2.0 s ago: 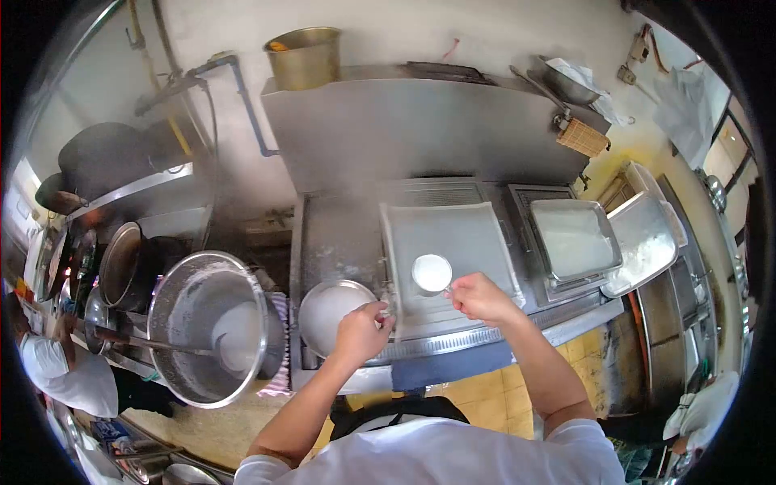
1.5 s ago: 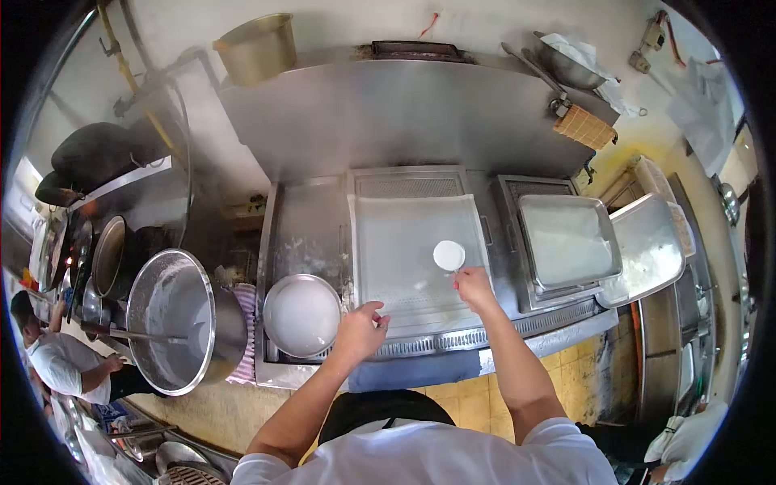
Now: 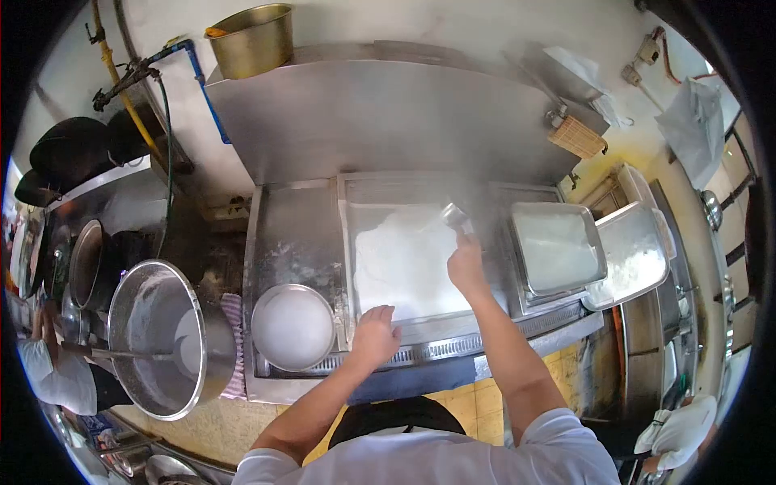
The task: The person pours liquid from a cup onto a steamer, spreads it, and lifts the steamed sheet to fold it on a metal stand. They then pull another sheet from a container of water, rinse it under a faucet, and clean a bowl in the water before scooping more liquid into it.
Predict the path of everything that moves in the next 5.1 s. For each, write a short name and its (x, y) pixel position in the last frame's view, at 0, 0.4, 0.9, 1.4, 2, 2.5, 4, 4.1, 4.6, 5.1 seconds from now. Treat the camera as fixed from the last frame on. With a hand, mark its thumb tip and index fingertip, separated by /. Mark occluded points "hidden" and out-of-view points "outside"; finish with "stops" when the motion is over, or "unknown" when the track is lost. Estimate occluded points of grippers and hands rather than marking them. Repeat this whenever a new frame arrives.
small metal cup with handle: (455, 217) (485, 240) (475, 246) (401, 278) (288, 333) stops
left hand: (400, 328)/(391, 307) (412, 283)/(381, 262) (406, 279)/(382, 260) (300, 347)/(288, 336) (294, 401)/(285, 392) (293, 457)/(282, 453) unknown
right hand: (460, 252)/(459, 231) (483, 290)/(481, 267) (487, 290)/(483, 266) (424, 313)/(412, 298) (304, 355)/(303, 348) (303, 442)/(302, 431) outside outside unknown

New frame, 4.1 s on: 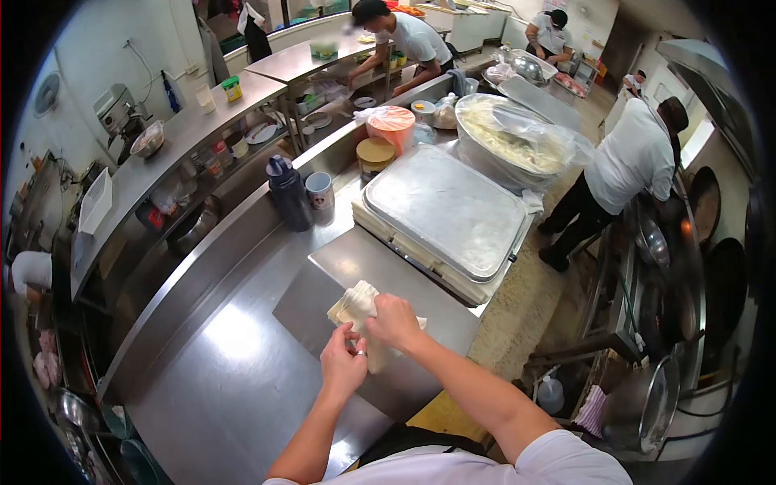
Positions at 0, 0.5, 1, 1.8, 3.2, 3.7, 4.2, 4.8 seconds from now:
steel steamer lid: (373, 321) (455, 364) outside outside outside stops
folded cream towel: (363, 319) (462, 386) outside hidden outside stops
left hand: (363, 342)/(351, 325) (452, 416)/(447, 385) outside outside outside outside unknown
right hand: (375, 317)/(381, 311) (467, 384)/(472, 369) outside unknown

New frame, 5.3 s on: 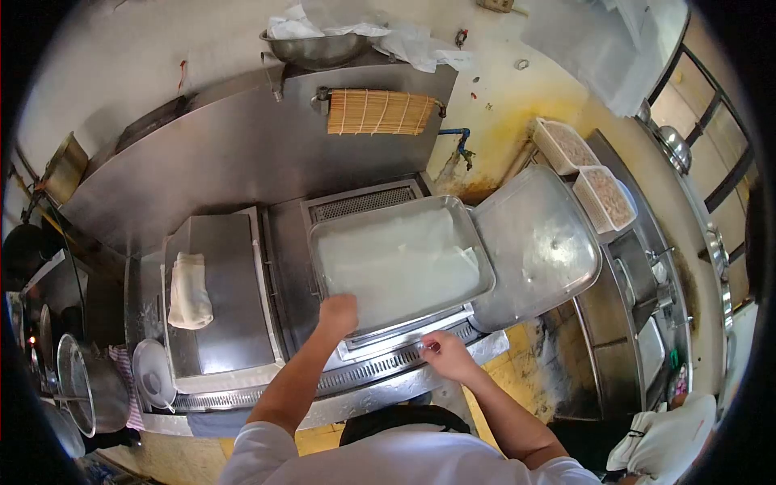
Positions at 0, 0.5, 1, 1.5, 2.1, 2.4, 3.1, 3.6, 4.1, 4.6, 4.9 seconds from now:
wet white cloth sheet: (400, 267) (400, 267) (425, 262) (404, 267) (465, 279) (461, 266) (426, 294) (407, 288) (413, 288) (408, 274) (403, 270)
left hand: (348, 315)/(347, 309) (379, 317)/(375, 313) (422, 294)/(414, 277) (408, 308)/(401, 296) (429, 282)/(415, 274) (382, 270)/(371, 266) (423, 262)/(423, 253) (345, 284)/(345, 281) (409, 270)/(407, 269) (331, 244)/(338, 245) (306, 239)/(317, 233)
right hand: (422, 351)/(424, 342) (455, 248)/(458, 247) (474, 292)/(474, 292) (445, 247)/(446, 247) (518, 255)/(511, 251) (545, 223)/(541, 220) (424, 266)/(410, 257) (470, 269)/(467, 265) (437, 260)/(430, 253) (476, 260)/(472, 256) (489, 270)/(487, 264)

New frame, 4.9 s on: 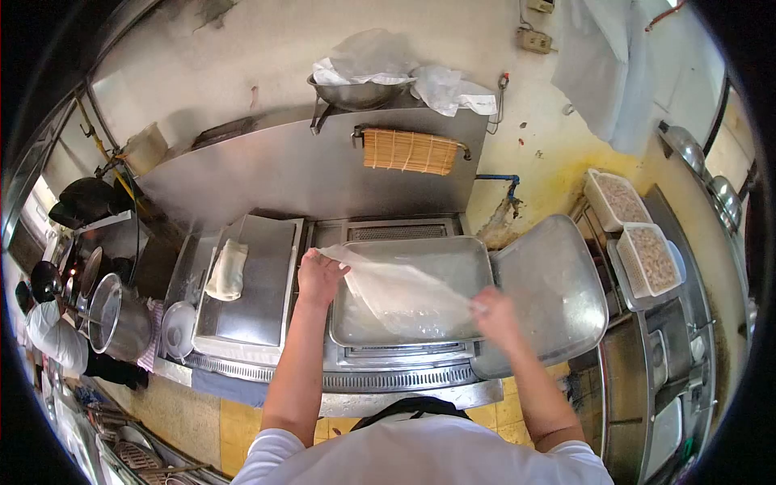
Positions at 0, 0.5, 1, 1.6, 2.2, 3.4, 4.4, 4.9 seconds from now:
wet white cloth sheet: (398, 293) (407, 306) (392, 245) (391, 286) (399, 317) (395, 311) (420, 262) (408, 276)
faucet spout wrapped in bamboo mat: (410, 150) (410, 150) (410, 150) (410, 150) (410, 150) (368, 184) stops
left hand: (317, 248)/(327, 245) (408, 234)/(417, 225) (339, 132)/(342, 130) (362, 222)/(369, 214) (369, 325)/(359, 327) (374, 303)/(370, 305) (340, 275)/(335, 285) (304, 238)/(305, 239)
right hand: (473, 309)/(474, 304) (416, 243)/(414, 242) (409, 252)/(410, 250) (456, 283)/(459, 275) (444, 317)/(446, 315) (388, 261)/(385, 239) (526, 184)/(517, 184) (537, 227)/(529, 229)

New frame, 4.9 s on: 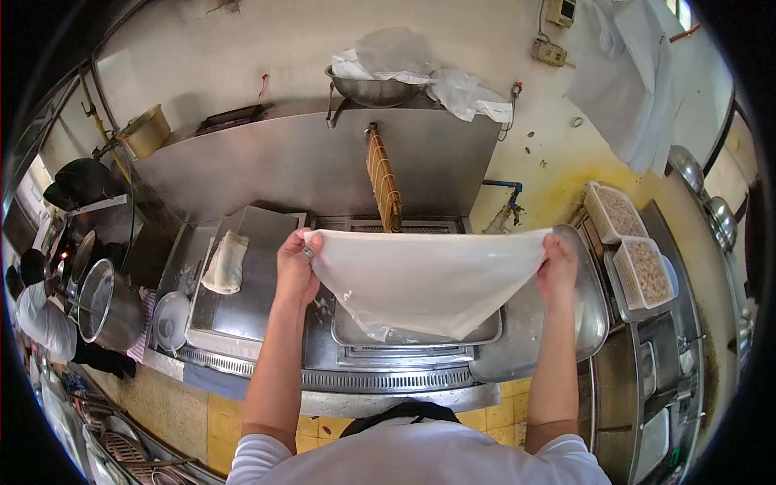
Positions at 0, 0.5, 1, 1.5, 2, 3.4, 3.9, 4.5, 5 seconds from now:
wet white cloth sheet: (424, 279) (428, 294) (407, 308) (378, 292) (398, 313) (381, 264) (402, 310) (382, 310) (389, 311)
left hand: (318, 234)/(320, 236) (365, 241)/(367, 236) (393, 266)/(399, 256) (284, 236)/(283, 232) (398, 259)/(406, 245) (314, 147)/(315, 156) (406, 262)/(400, 260) (367, 256)/(373, 247) (370, 257)/(379, 246)
right hand: (549, 236)/(541, 238) (521, 283)/(518, 283) (403, 271)/(398, 253) (469, 281)/(465, 281) (407, 267)/(404, 266) (449, 296)/(447, 295) (412, 266)/(411, 252) (388, 263)/(383, 257) (395, 268)/(389, 258)

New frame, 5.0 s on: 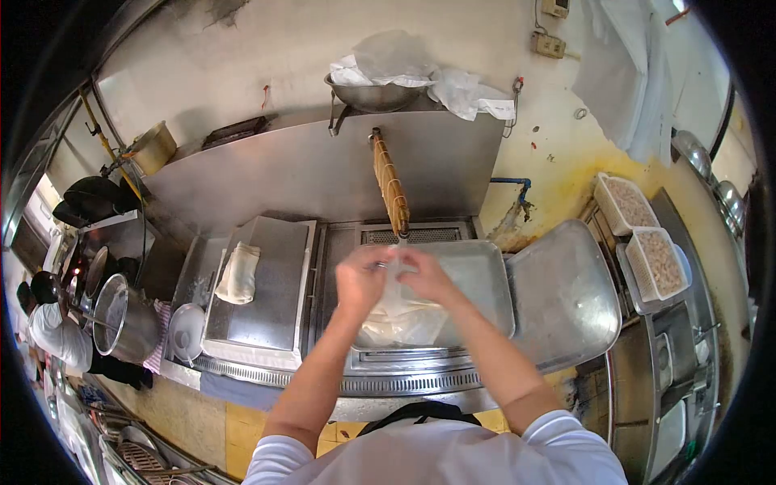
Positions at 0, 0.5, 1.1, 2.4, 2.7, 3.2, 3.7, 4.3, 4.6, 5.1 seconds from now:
wet white cloth sheet: (400, 315) (407, 313) (449, 283) (445, 286) (456, 282) (419, 313) (398, 304) (422, 257) (431, 257) (442, 270)
left hand: (379, 262)/(387, 252) (403, 257)/(404, 261) (395, 296)/(391, 297) (397, 305)/(391, 311) (371, 308)/(363, 313) (422, 281)/(413, 273) (391, 240)/(392, 236) (271, 175)/(279, 172) (257, 212)/(263, 196) (255, 226)/(250, 222)
right hand: (405, 273)/(398, 263) (417, 268)/(413, 266) (536, 208)/(531, 208) (499, 210)/(497, 211) (545, 194)/(539, 195) (416, 270)/(415, 266) (429, 293)/(424, 294) (578, 221)/(566, 211) (602, 194)/(588, 190) (636, 217)/(627, 212)

